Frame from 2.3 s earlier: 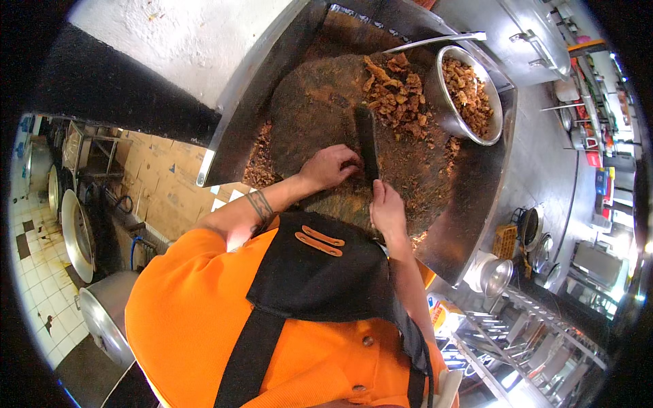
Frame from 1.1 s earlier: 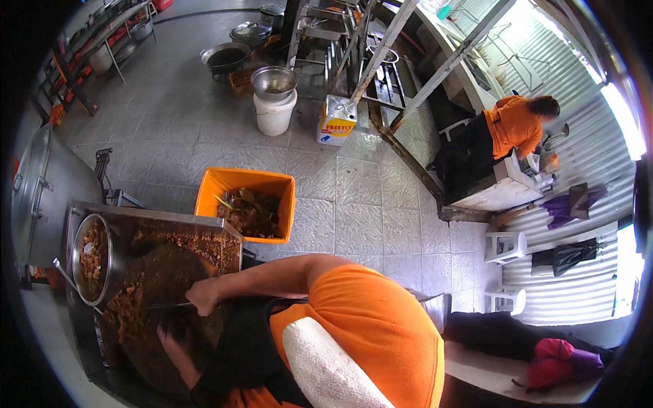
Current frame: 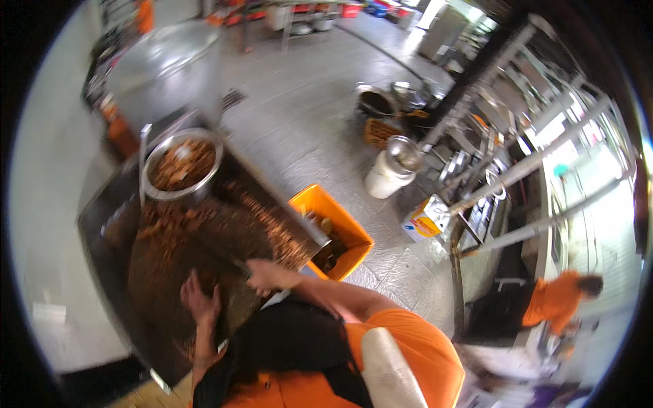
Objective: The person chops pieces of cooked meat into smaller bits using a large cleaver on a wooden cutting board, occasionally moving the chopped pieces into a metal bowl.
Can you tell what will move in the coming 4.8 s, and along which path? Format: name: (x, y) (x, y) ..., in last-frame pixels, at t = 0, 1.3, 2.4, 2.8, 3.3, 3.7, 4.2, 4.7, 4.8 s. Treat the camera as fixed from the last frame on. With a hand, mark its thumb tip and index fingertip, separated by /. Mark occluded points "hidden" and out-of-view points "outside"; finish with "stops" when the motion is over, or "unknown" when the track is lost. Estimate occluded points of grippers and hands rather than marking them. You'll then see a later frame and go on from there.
large cleaver: (222, 255) (190, 244) (194, 267) (191, 264) (186, 267) (196, 266) (196, 258) (198, 273) (197, 267)
left hand: (212, 288)/(192, 270) (218, 282)/(210, 276) (219, 291)/(206, 281) (219, 290)/(207, 281) (218, 291)/(207, 284) (222, 290)/(214, 288) stops
right hand: (248, 281)/(245, 268) (222, 267)/(233, 272) (218, 273)/(231, 282) (216, 273)/(228, 281) (209, 274)/(223, 283) (221, 274)/(233, 282) (223, 270)/(235, 279) (222, 279)/(234, 287) (221, 275)/(233, 284)

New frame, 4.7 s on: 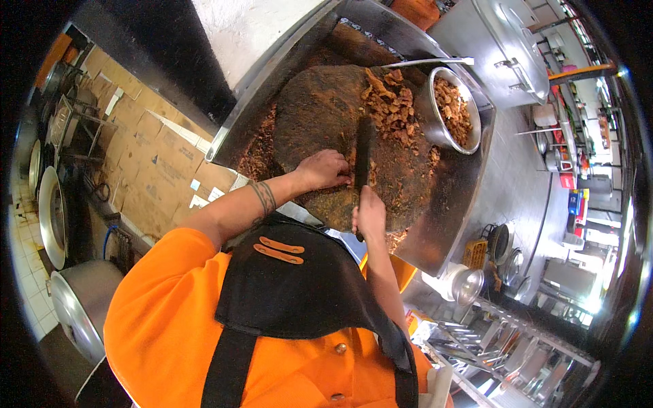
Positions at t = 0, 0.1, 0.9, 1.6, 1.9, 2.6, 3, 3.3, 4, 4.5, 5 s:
large cleaver: (362, 155) (366, 152) (397, 199) (395, 197) (392, 197) (395, 200) (384, 141) (358, 140) (368, 125) (367, 127) (373, 144)
handful of cooked meat: (350, 171) (351, 169) (373, 180) (417, 130) (461, 104) hidden hidden hidden hidden hidden hidden
piece of cooked meat: hidden hidden hidden hidden hidden (371, 150) (344, 161) stops
left hand: (348, 181)/(341, 171) (347, 183)/(341, 173) (370, 195)/(381, 170) (431, 121)/(419, 128) (478, 103)/(464, 91) (373, 144)/(366, 141) (338, 162)/(337, 154) (338, 164)/(338, 157) (337, 163)/(335, 157) (337, 162)/(336, 158) (332, 162)/(338, 156)
right hand: (370, 186)/(359, 197) (372, 183)/(360, 194) (397, 225)/(376, 234) (392, 224)/(371, 229) (387, 223)/(367, 227) (392, 229)/(373, 233) (377, 179)/(369, 192) (358, 174)/(356, 187) (370, 168)/(360, 185) (371, 166)/(362, 181) (378, 178)/(364, 191)

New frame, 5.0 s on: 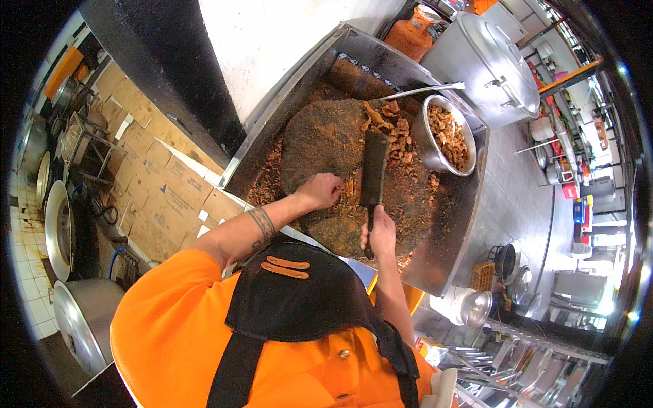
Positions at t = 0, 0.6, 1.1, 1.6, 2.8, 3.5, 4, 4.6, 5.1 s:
large cleaver: (373, 173) (387, 169) (381, 158) (376, 155) (402, 219) (393, 207) (363, 176) (379, 169) (372, 169)
clump of cooked meat: hidden hidden hidden hidden (391, 139) (352, 193) stops
left hand: (336, 192)/(341, 187) (348, 203)/(351, 182) (348, 200)/(350, 187) (346, 198)/(345, 187) (385, 147)/(390, 131) (349, 206)/(353, 184) (346, 205)/(350, 193) stops
right hand: (380, 205)/(367, 219) (387, 207)/(376, 224) (381, 197)/(371, 210) (378, 194)/(370, 210) (400, 246)/(381, 253) (393, 239)/(381, 252) (367, 208)/(364, 219) (383, 205)/(373, 217) (372, 207)/(365, 221)

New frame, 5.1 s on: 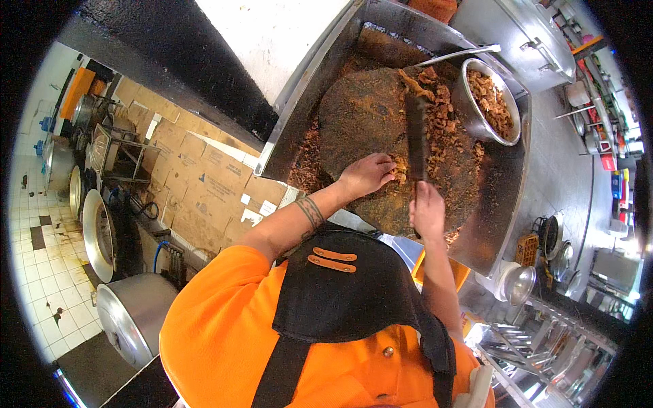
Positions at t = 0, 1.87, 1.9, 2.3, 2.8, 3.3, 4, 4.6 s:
large cleaver: (415, 141) (406, 148) (404, 149) (409, 150) (399, 140) (420, 152) (451, 205) (448, 206)
clump of cooked meat: (399, 171) (390, 174) (390, 173) (392, 168) (390, 168) (393, 172) (440, 174) (409, 187)
left hand: (393, 180)/(393, 166) (382, 175)/(380, 164) (382, 174)/(381, 163) (386, 169)/(386, 155) (388, 170)/(388, 157) (385, 199)/(375, 145) (437, 189)/(459, 153) (409, 189)/(412, 186)
right hand: (418, 182)/(412, 196) (415, 178)/(408, 195) (414, 178)/(408, 195) (416, 180)/(408, 195) (409, 166)/(400, 184) (427, 186)/(413, 203) (444, 233)/(425, 238) (447, 234)/(426, 238)

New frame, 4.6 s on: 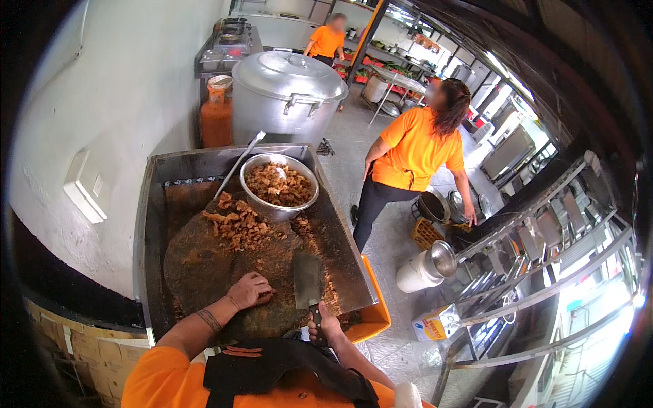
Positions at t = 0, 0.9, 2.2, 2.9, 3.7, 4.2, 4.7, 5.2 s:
large cleaver: (307, 283) (305, 280) (308, 280) (281, 269) stops
clump of cooked meat: (267, 294) (275, 152) hidden hidden hidden hidden hidden hidden
few chunks of cooked meat: hidden hidden (249, 209) (214, 268) (219, 278) (223, 286) stops
left hand: (269, 295)/(270, 291) (282, 152)/(279, 151) (254, 214)/(246, 203) (223, 274)/(215, 259) (229, 288)/(226, 271) (217, 280)/(210, 251) (186, 135)/(183, 91) (202, 174)/(201, 136)
right hand: (323, 301)/(312, 317) (321, 299)/(311, 315) (326, 300)/(316, 317) (296, 292)/(304, 283) (91, 269)/(100, 261) (432, 162)/(425, 160) (440, 281)/(437, 241) (301, 246)/(302, 229)

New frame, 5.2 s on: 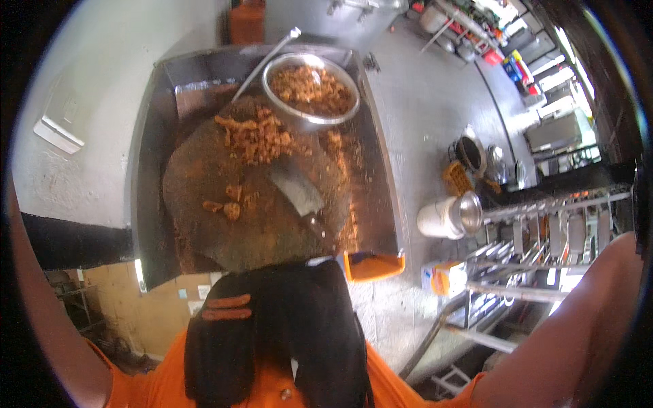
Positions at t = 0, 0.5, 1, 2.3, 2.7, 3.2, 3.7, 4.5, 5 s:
few chunks of cooked meat: (228, 205) (228, 205) (228, 205) (228, 205) (228, 205) (228, 205) (228, 205) (236, 196) (244, 211)
left hand: (178, 68)/(180, 15) (196, 116)/(197, 71) (197, 126)/(198, 83) (173, 100)/(176, 57) unknown
right hand: (325, 188)/(330, 158) (286, 152)/(291, 140) (288, 151)/(291, 139) (284, 142)/(284, 132) (285, 142)/(285, 132) (284, 143)/(283, 134) (436, 136)/(444, 109) (317, 233)/(326, 218) (311, 229)/(316, 236)

